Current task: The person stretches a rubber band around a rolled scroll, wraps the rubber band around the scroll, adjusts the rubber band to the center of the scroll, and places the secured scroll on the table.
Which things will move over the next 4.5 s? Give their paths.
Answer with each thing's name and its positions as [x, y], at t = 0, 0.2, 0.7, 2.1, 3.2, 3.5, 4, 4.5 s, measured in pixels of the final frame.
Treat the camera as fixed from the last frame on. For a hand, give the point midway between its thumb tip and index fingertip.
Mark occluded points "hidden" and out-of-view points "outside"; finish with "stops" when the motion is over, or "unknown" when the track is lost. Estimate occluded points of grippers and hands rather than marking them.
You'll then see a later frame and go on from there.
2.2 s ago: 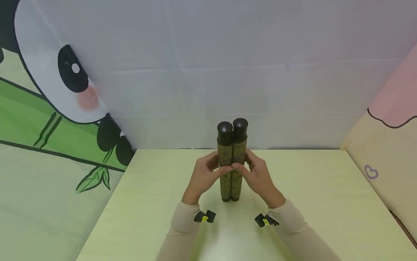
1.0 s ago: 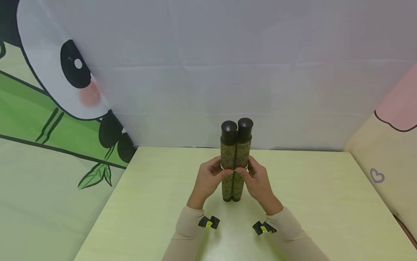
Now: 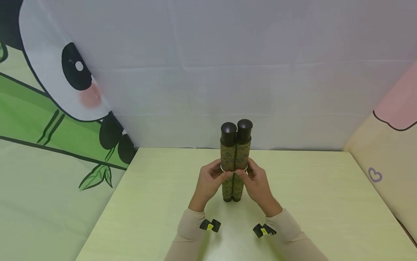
rolled green patterned scroll with dark ends: [235, 161] [235, 162] [237, 155] [238, 152] [236, 159] [235, 159] [235, 157] [237, 153]
thin white rubber band: [234, 172] [234, 173] [236, 166] [238, 163] [236, 171] [235, 171] [234, 170] [236, 166]
left hand: [226, 165] [227, 165] [229, 162] [230, 154] [228, 162] [227, 162] [226, 163] [228, 159]
right hand: [230, 162] [230, 163] [233, 160] [233, 154] [232, 160] [231, 160] [230, 161] [232, 157]

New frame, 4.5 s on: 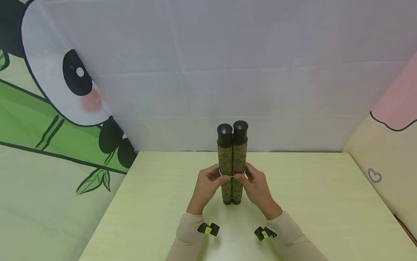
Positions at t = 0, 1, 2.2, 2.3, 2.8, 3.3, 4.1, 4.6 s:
rolled green patterned scroll with dark ends: [233, 163] [237, 154] [234, 159] [234, 159] [233, 162] [234, 163] [229, 167] [228, 166]
thin white rubber band: [232, 176] [237, 167] [234, 173] [234, 173] [233, 177] [233, 177] [230, 181] [229, 181]
left hand: [224, 169] [228, 161] [225, 168] [225, 168] [224, 172] [223, 172] [224, 169] [225, 166]
right hand: [228, 167] [234, 158] [233, 166] [232, 166] [231, 170] [231, 171] [229, 177] [229, 178]

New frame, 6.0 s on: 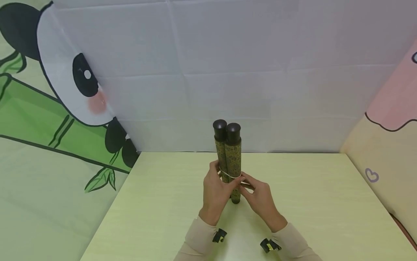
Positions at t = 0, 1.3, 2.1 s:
rolled green patterned scroll with dark ends: [230, 162] [232, 174] hidden

